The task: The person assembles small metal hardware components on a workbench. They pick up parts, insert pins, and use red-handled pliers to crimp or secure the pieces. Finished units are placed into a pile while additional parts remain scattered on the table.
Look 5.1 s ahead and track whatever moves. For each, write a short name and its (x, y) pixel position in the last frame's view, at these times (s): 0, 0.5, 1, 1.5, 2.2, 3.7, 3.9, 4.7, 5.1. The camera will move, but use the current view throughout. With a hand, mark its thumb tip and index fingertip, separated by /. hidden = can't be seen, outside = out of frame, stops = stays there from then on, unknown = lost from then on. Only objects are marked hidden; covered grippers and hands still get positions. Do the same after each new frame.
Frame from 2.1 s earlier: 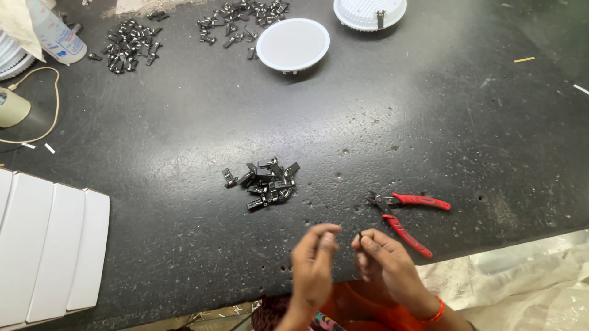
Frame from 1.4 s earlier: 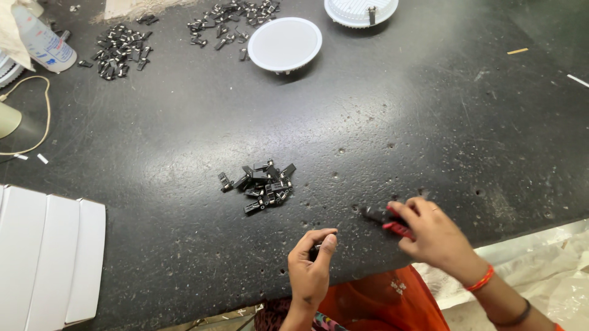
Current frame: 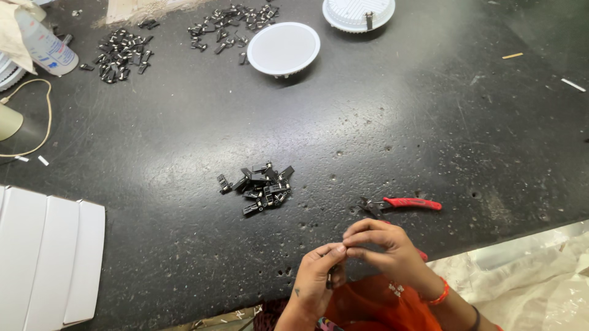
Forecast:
red-handled pliers: (390, 210) (390, 210) (390, 210) (390, 210) (390, 210) (390, 210) (390, 210) (391, 250) (387, 260)
black spring clip: (337, 257) (318, 253) (329, 253) (333, 260) (231, 268) hidden hidden hidden hidden
black spring clip: hidden hidden hidden hidden (283, 201) (364, 238) (355, 245) (341, 245) (349, 247)
left hand: (340, 247)/(349, 249) (324, 246)/(328, 232) (324, 252)/(326, 241) (328, 261)/(324, 251) (217, 248)/(227, 244) (344, 238)/(341, 235) (359, 247)/(360, 238) (348, 241)/(350, 233) (360, 244)/(359, 238)
right hand: (352, 255)/(347, 242) (350, 246)/(351, 240) (346, 255)/(343, 248) (342, 254)/(340, 249) (286, 209)/(282, 198) (375, 237)/(364, 243) (367, 247)/(356, 247) (396, 262)/(373, 223) (390, 271)/(373, 237)

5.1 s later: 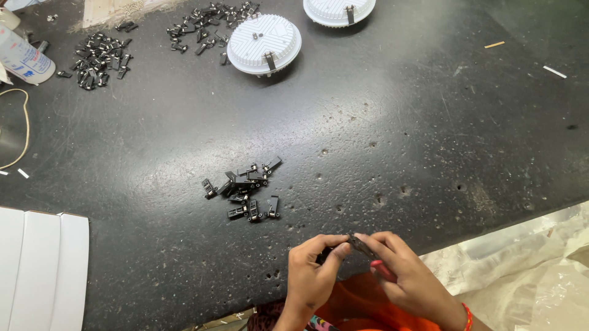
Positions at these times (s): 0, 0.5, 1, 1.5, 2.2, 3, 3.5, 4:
red-handled pliers: (374, 259) (375, 261) (381, 263) (375, 264) (393, 206) stops
black spring clip: (335, 248) (337, 249) (331, 251) (334, 255) (340, 257) (323, 255) (324, 263) (329, 272)
left hand: (345, 245)/(345, 238) (344, 245)/(348, 238) (340, 245)/(344, 238) (343, 252)/(346, 246) (335, 254)/(341, 255) (322, 249)/(310, 231) (317, 260)/(315, 249) (328, 275)/(324, 268)
right hand: (377, 270)/(359, 237) (378, 274)/(362, 235) (377, 275)/(362, 237) (378, 276)/(360, 240) (352, 261)/(345, 243) (331, 276)/(333, 266) (345, 261)/(339, 253) (353, 266)/(348, 264)

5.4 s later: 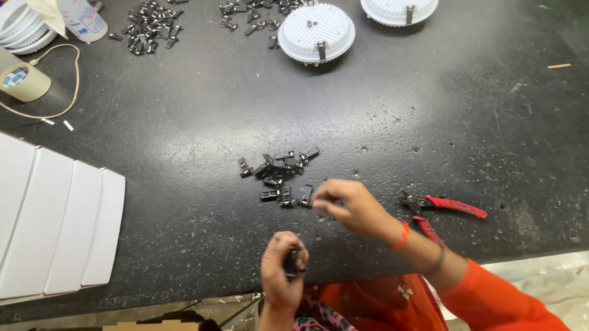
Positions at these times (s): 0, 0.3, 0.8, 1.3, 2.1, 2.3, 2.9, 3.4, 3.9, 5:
red-handled pliers: (429, 211) (429, 211) (429, 211) (429, 211) (429, 211) (429, 211) (428, 225) (408, 258) (408, 258) (429, 215)
black spring clip: (292, 262) (270, 263) hidden hidden hidden hidden hidden hidden hidden hidden
black spring clip: (306, 196) (310, 203) (350, 234) (353, 245) (374, 234) (359, 235) (345, 233) (370, 243) (370, 241) (345, 250)
left hand: (288, 237)/(293, 245) (261, 230)/(265, 239) (353, 240)/(351, 233) (354, 248)/(357, 234) (371, 238)/(371, 232) (352, 219)/(358, 216) (359, 227)/(359, 224) (380, 239)/(380, 233) (382, 237)/(381, 230) (342, 224)/(339, 208)
right hand: (318, 207)/(314, 203) (313, 209)/(309, 199) (361, 247)/(358, 241) (362, 252)/(363, 248) (385, 254)/(372, 240) (370, 257)/(363, 229) (431, 239)/(428, 205) (411, 269)/(394, 228) (406, 264)/(393, 234) (359, 261)/(363, 252)

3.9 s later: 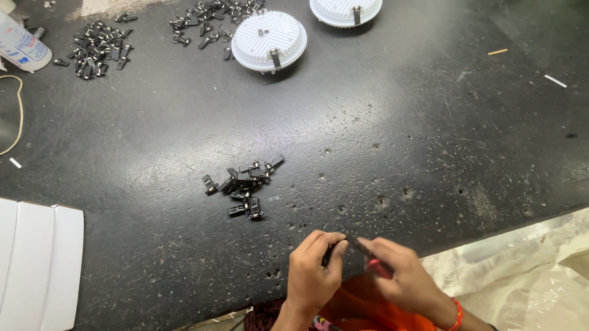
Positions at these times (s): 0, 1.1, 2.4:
red-handled pliers: (373, 259) (386, 215) (386, 215)
black spring clip: (331, 249) (312, 260) (313, 251)
left hand: (343, 243)/(341, 236) (306, 234)/(303, 218) (305, 250)/(318, 264)
right hand: (372, 265)/(357, 237) (326, 269)/(329, 259) (329, 250)/(327, 243)

